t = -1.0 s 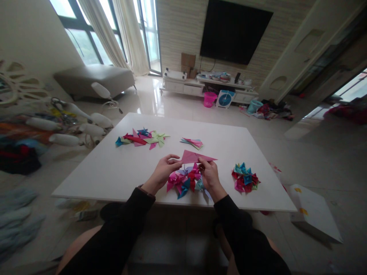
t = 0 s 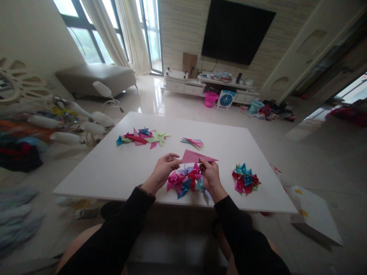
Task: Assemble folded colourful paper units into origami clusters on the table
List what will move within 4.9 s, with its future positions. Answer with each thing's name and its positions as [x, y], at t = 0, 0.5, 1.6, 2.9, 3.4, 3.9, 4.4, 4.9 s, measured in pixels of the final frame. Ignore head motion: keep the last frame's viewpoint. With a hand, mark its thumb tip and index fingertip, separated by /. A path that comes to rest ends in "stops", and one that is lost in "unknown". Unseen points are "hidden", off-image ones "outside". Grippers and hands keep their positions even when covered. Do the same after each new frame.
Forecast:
pink folded paper plane: [194, 157] [194, 158] [194, 158] [187, 158] [187, 161] [184, 159] [203, 142] [193, 141]
left hand: [183, 161]/[178, 158] [182, 160]/[182, 162] [180, 157]/[180, 161] [175, 157]/[174, 159] [186, 165]/[187, 162] [179, 158]/[174, 155] [185, 161]/[184, 156] [180, 158]/[180, 153]
right hand: [199, 158]/[201, 162] [200, 158]/[202, 162] [199, 159]/[202, 162] [200, 158]/[202, 158] [192, 161]/[195, 157] [193, 163]/[196, 163] [205, 144]/[210, 145] [198, 143]/[200, 141]

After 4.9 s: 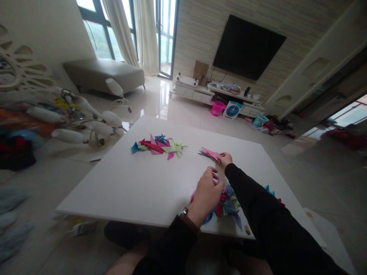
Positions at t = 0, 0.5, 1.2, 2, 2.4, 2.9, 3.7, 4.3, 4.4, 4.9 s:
red folded paper plane: [152, 147] [152, 147] [152, 147] [152, 145] [149, 145] [167, 153] [221, 180] [223, 187] [227, 194] [228, 199]
left hand: [221, 182]/[219, 174] [223, 182]/[221, 177] [221, 182]/[220, 175] [210, 170]/[211, 167] [200, 167]/[203, 164] [183, 161]/[181, 156] [235, 186]/[230, 177] [234, 189]/[226, 176] [235, 189]/[226, 176] [236, 190]/[228, 181]
right hand: [218, 156]/[219, 155] [212, 158]/[211, 158] [209, 156]/[210, 153] [157, 157]/[154, 152] [152, 157]/[150, 151] unknown

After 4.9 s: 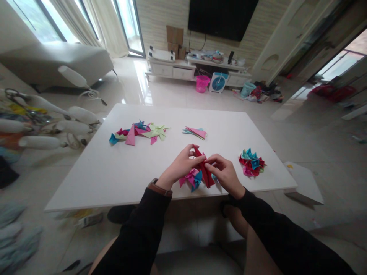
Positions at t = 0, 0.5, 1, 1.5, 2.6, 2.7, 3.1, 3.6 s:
red folded paper plane: [204, 167] [204, 168] [201, 165] [205, 168] [201, 157] [200, 156] [197, 155] [208, 134]
left hand: [206, 156]/[201, 150] [200, 158]/[200, 150] [200, 159]/[202, 156] [201, 160]/[205, 159] [187, 140]/[189, 146] [186, 142]/[188, 149] [180, 147]/[182, 158] [181, 154]/[186, 155]
right hand: [205, 164]/[205, 164] [208, 161]/[206, 163] [207, 164]/[204, 164] [208, 163]/[211, 162] [209, 158]/[210, 155] [209, 157]/[211, 155] [210, 153]/[211, 151] [215, 133]/[219, 135]

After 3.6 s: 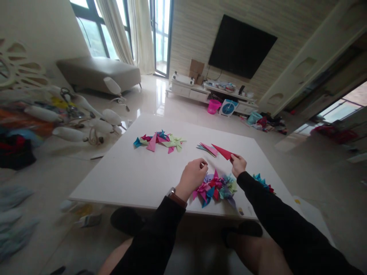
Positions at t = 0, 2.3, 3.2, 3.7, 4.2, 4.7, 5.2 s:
red folded paper plane: [224, 153] [210, 148] stops
pink folded paper plane: [153, 143] hidden [216, 166] [214, 172] [219, 175] stops
left hand: [206, 166]/[209, 168] [198, 158]/[202, 157] [218, 163]/[219, 163] [213, 167]/[216, 168] [221, 171]/[223, 173] [225, 173]/[223, 172] [226, 169]/[221, 167]

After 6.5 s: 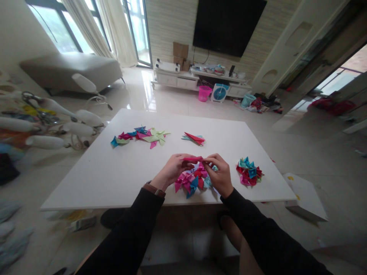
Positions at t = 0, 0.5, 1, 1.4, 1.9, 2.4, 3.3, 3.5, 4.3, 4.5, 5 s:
pink folded paper plane: [193, 160] [209, 149] [208, 150] [208, 149] [205, 150] [209, 150] [205, 155] [203, 155] [203, 139] [203, 135] [199, 142]
left hand: [195, 158]/[197, 159] [203, 164]/[199, 160] [203, 165]/[202, 160] [204, 164]/[202, 158] [201, 158]/[204, 157] [202, 164]/[202, 158] [185, 165]/[186, 159] [184, 166]/[183, 160] [166, 150]/[167, 146] [165, 152]/[168, 148] [166, 152]/[171, 149]
right hand: [204, 162]/[201, 162] [203, 160]/[206, 162] [203, 160]/[206, 162] [205, 159]/[206, 161] [205, 159]/[206, 160] [204, 160]/[207, 161] [207, 157]/[212, 157] [207, 156]/[211, 157] [206, 144]/[212, 142] [204, 137]/[210, 137] [201, 141]/[204, 142]

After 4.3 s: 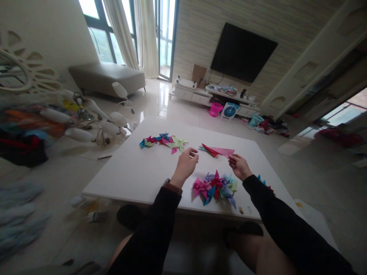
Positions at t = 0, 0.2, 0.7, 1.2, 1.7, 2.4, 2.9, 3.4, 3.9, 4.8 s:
pink folded paper plane: [224, 152] [221, 148] [215, 154] [214, 154] [216, 153] [215, 154] hidden hidden hidden hidden
left hand: [197, 157]/[198, 154] [197, 158]/[200, 155] [198, 158]/[202, 156] [201, 160]/[204, 159] [201, 160]/[204, 159] [203, 162]/[206, 160] [203, 161]/[206, 160] [205, 163]/[208, 162] [206, 163]/[210, 162] [204, 159]/[207, 158]
right hand: [227, 156]/[232, 156] [222, 150]/[227, 151] [216, 153]/[219, 154] [219, 150]/[223, 149] [218, 149]/[221, 149] [217, 154]/[219, 154] [212, 153]/[214, 151] [214, 152]/[214, 153] [210, 150]/[209, 149] [169, 154]/[170, 149]

